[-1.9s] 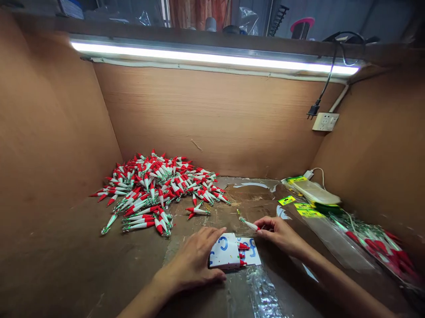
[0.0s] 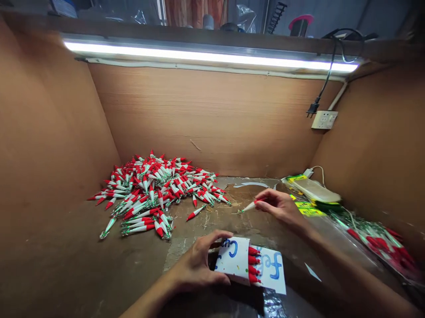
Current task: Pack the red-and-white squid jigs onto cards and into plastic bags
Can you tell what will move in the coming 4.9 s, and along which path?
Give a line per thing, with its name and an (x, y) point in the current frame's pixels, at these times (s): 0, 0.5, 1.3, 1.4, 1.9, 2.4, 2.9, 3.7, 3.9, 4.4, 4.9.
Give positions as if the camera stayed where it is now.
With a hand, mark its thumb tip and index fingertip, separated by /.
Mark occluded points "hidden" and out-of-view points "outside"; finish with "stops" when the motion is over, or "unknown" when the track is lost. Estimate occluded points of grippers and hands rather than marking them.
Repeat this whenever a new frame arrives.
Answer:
white card sleeve with blue lettering: (244, 263) (244, 249) (243, 251) (242, 251) (244, 253) (242, 259) (243, 258) (241, 259) (240, 259) (238, 251) (233, 245)
red-and-white squid jig: (252, 251) (250, 241) (250, 245) (249, 245) (250, 248) hidden hidden hidden hidden hidden hidden
red-and-white squid jig: (250, 207) (270, 229) (266, 236) (262, 238) (261, 242) (254, 246) (254, 243) (254, 246) hidden hidden hidden
left hand: (228, 289)/(231, 237) (234, 273)/(233, 231) (233, 274)/(233, 235) (233, 274)/(232, 235) (235, 277)/(233, 236) (229, 277)/(238, 251) (225, 277)/(240, 250) (225, 277)/(237, 249) (227, 278)/(234, 243) (228, 270)/(234, 240) (227, 264)/(234, 235)
right hand: (256, 204)/(254, 201) (274, 227)/(273, 227) (271, 238)/(266, 234) (265, 244)/(262, 242) (263, 251)/(256, 245) (256, 249)/(254, 248) (256, 244)/(255, 246) (252, 243)/(247, 244) (249, 244)/(246, 244) (245, 234)/(243, 235) (243, 227)/(242, 229)

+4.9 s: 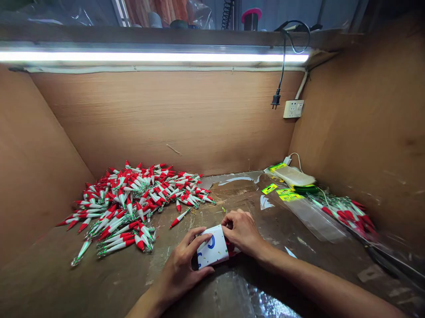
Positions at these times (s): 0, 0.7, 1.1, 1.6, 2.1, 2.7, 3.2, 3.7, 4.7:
left hand: (209, 266)/(213, 237) (210, 273)/(215, 239) (212, 275)/(216, 241) (215, 273)/(216, 237) (216, 268)/(214, 233) stops
right hand: (223, 226)/(223, 229) (224, 227)/(225, 229) (227, 232)/(227, 230) (226, 228)/(226, 231) (228, 225)/(225, 227) (227, 224)/(227, 225) (226, 219)/(225, 221) (227, 222)/(228, 220) (228, 221)/(228, 223)

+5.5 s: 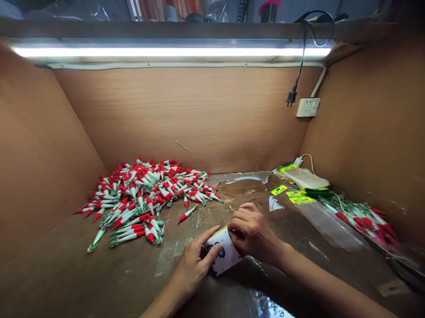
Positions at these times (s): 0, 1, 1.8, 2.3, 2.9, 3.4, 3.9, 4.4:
white card sleeve with blue lettering: (225, 250) (237, 264) (222, 253) (227, 259) (224, 259) (226, 248) stops
left hand: (220, 244)/(220, 226) (234, 269)/(241, 250) (209, 237)/(220, 240) (222, 254)/(226, 237) (223, 286)/(226, 237) (219, 276)/(230, 243) (215, 266)/(226, 238) (215, 270)/(227, 241)
right hand: (232, 229)/(232, 234) (236, 223)/(237, 229) (254, 197)/(253, 206) (294, 215)/(298, 213) (243, 254)/(239, 250) (242, 234)/(242, 235) (244, 241)/(246, 239) (242, 237)/(239, 235)

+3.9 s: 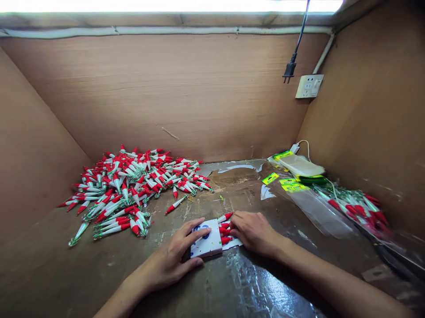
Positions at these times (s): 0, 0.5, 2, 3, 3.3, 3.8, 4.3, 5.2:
white card sleeve with blue lettering: (211, 238) (212, 240) (215, 243) (217, 243) (216, 243) (215, 245) (215, 247) (217, 254)
clear plastic bag with yellow header: (319, 211) (319, 211) (319, 211) (319, 211) (319, 211) (319, 211) (276, 224) (151, 264)
left hand: (198, 260)/(210, 231) (198, 263)/(211, 234) (197, 264)/(212, 234) (201, 266)/(213, 235) (201, 267)/(213, 235) (200, 269)/(212, 236) (200, 263)/(207, 230) (168, 221)/(172, 225)
right hand: (230, 233)/(232, 231) (227, 229)/(224, 227) (237, 222)/(235, 224) (231, 223)/(228, 224) (233, 230)/(233, 230) (240, 235)/(240, 236) unknown

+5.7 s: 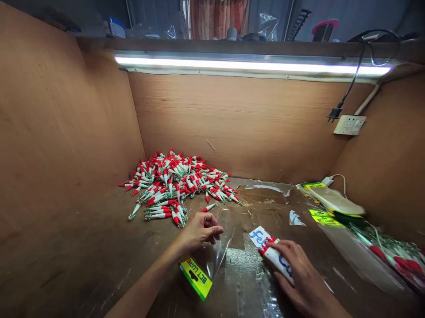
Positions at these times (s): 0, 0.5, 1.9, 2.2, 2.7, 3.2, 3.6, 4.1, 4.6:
white card sleeve with blue lettering: (273, 253) (256, 247) (259, 263) (263, 256) (258, 268) (249, 263) (255, 257) (236, 188) (242, 206)
clear plastic bag with yellow header: (208, 256) (208, 276) (219, 286) (217, 286) (220, 287) (220, 274) (213, 253) (259, 217) (261, 232)
left hand: (225, 228)/(219, 231) (229, 258)/(227, 247) (243, 260)/(248, 252) (234, 253)/(240, 260) (248, 258)/(249, 260) (228, 228)/(229, 221) (259, 297)/(252, 234) (238, 201)/(239, 186) (238, 219)/(240, 196)
right hand: (278, 273)/(268, 249) (276, 262)/(256, 224) (277, 281)/(252, 236) (279, 275)/(254, 234) (274, 291)/(250, 239) (268, 297)/(251, 268) (257, 288)/(247, 252) (284, 243)/(292, 212) (279, 240)/(280, 212)

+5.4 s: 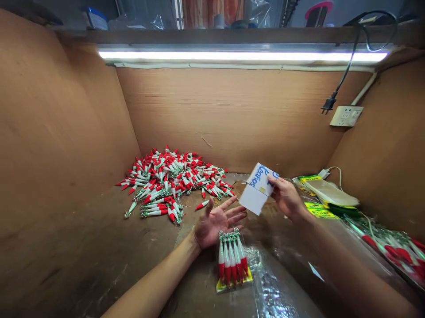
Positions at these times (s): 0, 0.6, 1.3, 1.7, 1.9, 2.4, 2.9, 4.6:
white card sleeve with blue lettering: (258, 188) (260, 216) stops
clear plastic bag with yellow header: (232, 260) (244, 249) (254, 247) (253, 251) (249, 256) (248, 251) stops
left hand: (214, 197)/(238, 199) (227, 202)/(241, 204) (251, 234)/(247, 236) (252, 229)/(254, 225) (249, 223)/(248, 224) (259, 243)/(254, 226) (251, 223)/(252, 226) (236, 209)/(240, 208)
right hand: (266, 178)/(264, 177) (255, 213)/(256, 219) (267, 208)/(266, 214) (267, 209)/(266, 215) (262, 214)/(259, 219) (258, 221)/(257, 218) (262, 221)/(260, 213) (308, 184)/(305, 181)

